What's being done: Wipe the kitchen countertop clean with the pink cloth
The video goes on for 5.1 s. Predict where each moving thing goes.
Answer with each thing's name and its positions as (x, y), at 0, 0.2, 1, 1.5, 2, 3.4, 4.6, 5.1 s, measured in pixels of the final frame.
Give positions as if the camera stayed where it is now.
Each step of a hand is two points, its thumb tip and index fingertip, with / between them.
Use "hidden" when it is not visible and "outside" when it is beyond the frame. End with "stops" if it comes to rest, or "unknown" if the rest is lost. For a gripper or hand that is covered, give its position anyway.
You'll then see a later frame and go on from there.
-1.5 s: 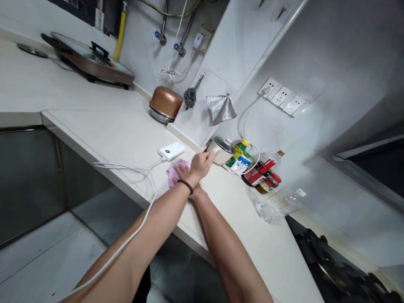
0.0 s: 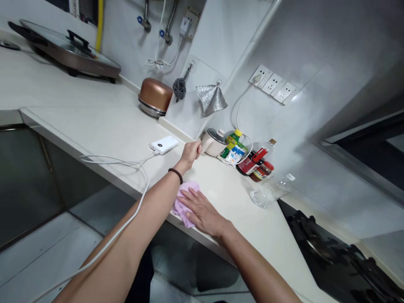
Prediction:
pink cloth: (186, 203) (181, 200) (238, 195) (232, 172) (220, 175) (246, 190) hidden (240, 201)
clear plastic bottle with white cap: (271, 192) (271, 192) (271, 192) (271, 192) (271, 192) (249, 169) (240, 162) (240, 162)
left hand: (201, 142)/(198, 153) (197, 140)/(194, 150) (216, 175)/(212, 183) (216, 176)/(212, 184) (214, 170)/(208, 179) (217, 173)/(209, 178) (216, 171)/(208, 177) (212, 169)/(206, 175)
right hand: (185, 215)/(178, 198) (176, 211)/(169, 194) (236, 198)/(234, 189) (227, 170)/(229, 168) (214, 178)/(215, 172) (242, 190)/(242, 184) unknown

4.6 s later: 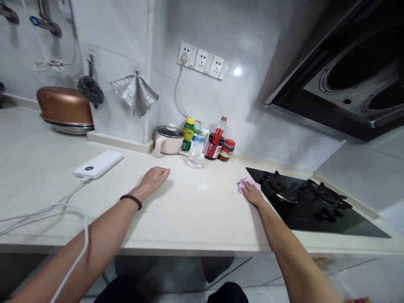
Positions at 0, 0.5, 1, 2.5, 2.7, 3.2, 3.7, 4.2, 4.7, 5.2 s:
pink cloth: hidden (209, 188) (254, 204) (275, 224) (269, 223) (192, 212) (215, 204) (261, 203) (183, 183) (213, 191)

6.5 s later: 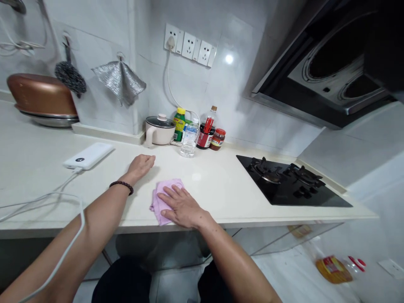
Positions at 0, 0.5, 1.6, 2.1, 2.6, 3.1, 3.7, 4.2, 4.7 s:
pink cloth: (167, 200) (253, 204) hidden (173, 177) (165, 178) (151, 169) (151, 168) (163, 177) (162, 176)
clear plastic bottle with white cap: (189, 139) (189, 139) (189, 139) (189, 139) (189, 139) (190, 144) (206, 164) (225, 156) (223, 155)
left hand: (154, 159)/(150, 168) (155, 159)/(150, 168) (162, 162)/(156, 170) (161, 160)/(158, 170) (166, 175)/(160, 173) (143, 165)/(147, 163) (144, 163)/(146, 163) (161, 170)/(164, 170) (148, 149)/(150, 157)
right hand: (161, 214)/(159, 195) (249, 211)/(246, 198) unknown

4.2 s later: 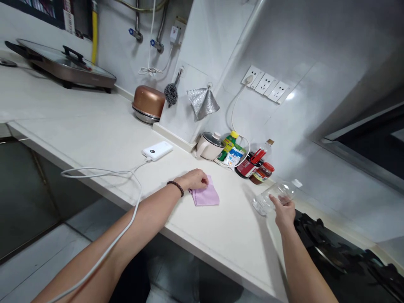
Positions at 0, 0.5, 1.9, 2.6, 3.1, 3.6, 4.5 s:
pink cloth: (205, 192) (204, 192) (208, 168) (229, 202) (224, 216) (209, 172) (252, 219)
left hand: (204, 185)/(206, 185) (201, 162)/(199, 169) (202, 165)/(199, 171) (200, 165)/(197, 172) (202, 164)/(200, 172) (203, 163)/(201, 170) (200, 163)/(199, 170)
right hand: (270, 193)/(279, 195) (239, 192)/(239, 192) (203, 172)/(203, 166) (227, 206)/(226, 195) (223, 224)/(220, 207) (204, 173)/(205, 167) (250, 224)/(248, 211)

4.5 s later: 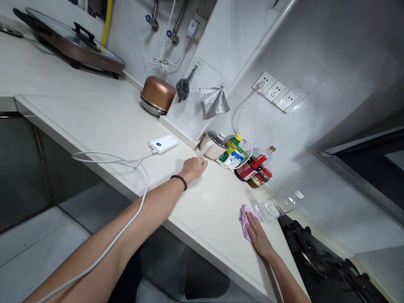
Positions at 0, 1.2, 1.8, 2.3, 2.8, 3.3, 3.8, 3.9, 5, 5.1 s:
pink cloth: (248, 221) (213, 195) (264, 240) (258, 226) (257, 224) (257, 224) (256, 223) (255, 221) (244, 219) (243, 214)
left hand: (205, 162)/(202, 168) (207, 170)/(203, 160) (206, 184)/(210, 156) (201, 187)/(214, 161) (205, 186)/(217, 162) (202, 189)/(218, 161) (206, 188)/(217, 167) (208, 188)/(216, 170) (205, 182)/(206, 185) (205, 182)/(205, 185)
right hand: (245, 226)/(244, 213) (210, 199)/(210, 187) (261, 246)/(260, 230) (255, 230)/(254, 218) (255, 228)/(254, 218) (255, 228)/(255, 219) (253, 227)/(254, 217) (253, 226)/(254, 216) (242, 224)/(241, 210) (240, 218)/(239, 206)

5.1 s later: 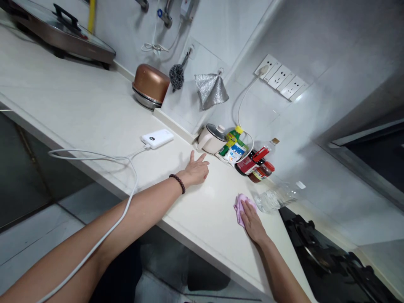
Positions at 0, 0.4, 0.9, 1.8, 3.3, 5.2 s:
pink cloth: (244, 210) (239, 194) (239, 197) (234, 194) (243, 184) (251, 192)
left hand: (203, 178)/(203, 181) (199, 178)/(201, 182) (198, 175)/(201, 180) (201, 176)/(203, 181) (201, 170)/(203, 170) (206, 174)/(206, 173)
right hand: (241, 214)/(240, 201) (237, 196)/(237, 189) (235, 199)/(236, 191) (231, 196)/(231, 188) (239, 186)/(239, 182) (249, 191)/(248, 186)

